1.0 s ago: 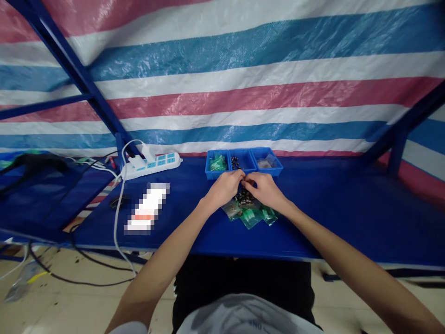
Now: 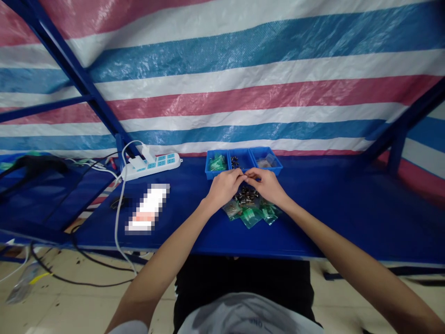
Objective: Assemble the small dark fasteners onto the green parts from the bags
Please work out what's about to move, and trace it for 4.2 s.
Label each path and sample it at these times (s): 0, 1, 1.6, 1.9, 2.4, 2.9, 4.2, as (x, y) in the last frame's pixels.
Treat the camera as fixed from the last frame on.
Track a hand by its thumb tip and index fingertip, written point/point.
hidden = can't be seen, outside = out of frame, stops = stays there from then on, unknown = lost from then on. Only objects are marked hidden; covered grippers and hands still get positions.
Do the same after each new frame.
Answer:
left hand: (244, 177)/(243, 180) (242, 175)/(245, 175) (242, 176)/(246, 174) (242, 174)/(245, 177) (243, 173)/(243, 178) (242, 176)/(243, 172) (241, 192)/(241, 192)
right hand: (245, 179)/(243, 179) (244, 181)/(244, 187) (247, 180)/(245, 182) (244, 176)/(246, 176) (245, 178)/(245, 176) (253, 169)/(255, 170) (248, 188)/(245, 191)

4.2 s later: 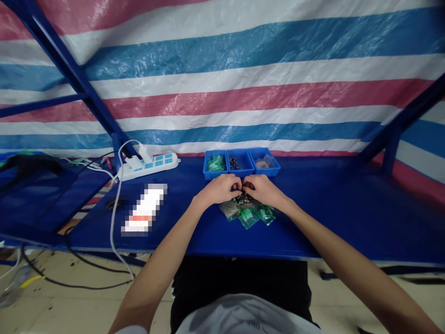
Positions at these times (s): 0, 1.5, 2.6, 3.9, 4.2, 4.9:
small dark fastener: (242, 187) (241, 174) (240, 175) (242, 178) (243, 176) (248, 170)
left hand: (239, 192)/(239, 191) (240, 178)/(240, 180) (239, 177)/(242, 176) (242, 181)/(239, 184) (243, 181)/(241, 183) (237, 176)/(237, 178)
right hand: (245, 188)/(243, 190) (244, 177)/(240, 176) (242, 177)/(241, 184) (244, 178)/(246, 185) (245, 176)/(244, 182) (248, 170)/(249, 171)

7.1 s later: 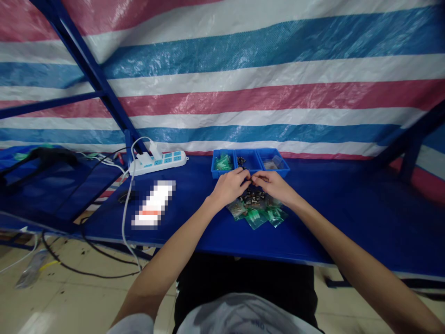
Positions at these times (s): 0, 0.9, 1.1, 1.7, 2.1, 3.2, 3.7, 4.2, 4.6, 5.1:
right hand: (252, 179)/(251, 183) (251, 181)/(254, 188) (250, 183)/(253, 189) (250, 178)/(253, 184) (253, 176)/(250, 180) (257, 163)/(257, 161) (254, 187)/(250, 186) (252, 188)/(250, 190) stops

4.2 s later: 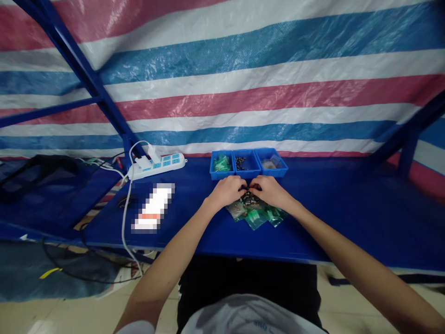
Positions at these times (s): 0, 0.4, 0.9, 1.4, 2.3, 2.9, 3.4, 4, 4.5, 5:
small dark fastener: hidden (249, 189) (248, 187) (248, 181) (250, 178) (251, 175) (250, 177) (251, 175) (249, 176) (254, 170)
left hand: (244, 190)/(246, 189) (245, 190)/(247, 188) (244, 189)/(245, 189) (246, 180)/(248, 182) (250, 177)/(248, 178) (250, 180)/(249, 180) (250, 176)/(248, 177) (250, 179)/(249, 176) (249, 175)/(247, 178) (243, 175)/(245, 175)
right hand: (251, 189)/(250, 191) (251, 189)/(249, 191) (251, 189)/(248, 190) (249, 183)/(248, 185) (250, 180)/(248, 183) (251, 176)/(251, 178) (249, 179)/(248, 179) (251, 174)/(249, 182) (249, 179)/(250, 180) (253, 172)/(256, 170)

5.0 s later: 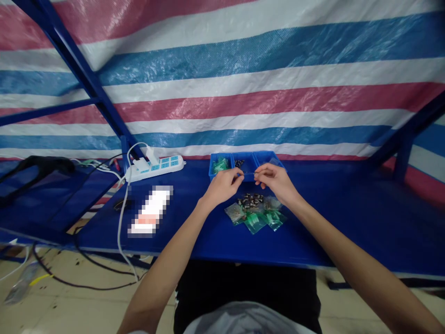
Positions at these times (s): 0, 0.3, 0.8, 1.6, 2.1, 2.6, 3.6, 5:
small dark fastener: hidden hidden hidden (251, 187) (249, 182) (249, 181) (250, 179) (249, 177)
left hand: (243, 177)/(245, 177) (243, 184)/(245, 184) (247, 194)/(248, 193) (248, 193)/(248, 190) (249, 187)/(246, 188) (247, 181)/(246, 184) (250, 181)/(246, 184) (249, 176)/(247, 180)
right hand: (253, 175)/(256, 173) (257, 170)/(255, 166) (256, 195)/(253, 197) (255, 186)/(251, 188) (252, 185)/(248, 186) (250, 185)/(248, 185) (252, 181)/(246, 182) (247, 181)/(248, 182)

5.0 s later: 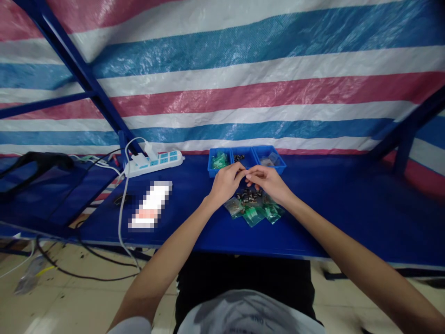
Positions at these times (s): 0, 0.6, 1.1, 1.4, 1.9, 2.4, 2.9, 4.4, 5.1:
small dark fastener: hidden hidden hidden hidden (245, 186) (247, 180) (247, 177) stops
left hand: (247, 171)/(246, 174) (241, 174)/(243, 173) (244, 183)/(244, 184) (241, 183)/(243, 184) (237, 178)/(240, 176) (245, 185)/(243, 184) (246, 180)/(244, 181) (248, 177)/(247, 183) (248, 174)/(245, 177)
right hand: (245, 176)/(246, 176) (252, 166)/(253, 167) (256, 185)/(253, 184) (250, 188)/(246, 188) (247, 187)/(244, 188) (249, 179)/(248, 181) (250, 179)/(248, 180) (248, 174)/(249, 174) (246, 180)/(245, 181)

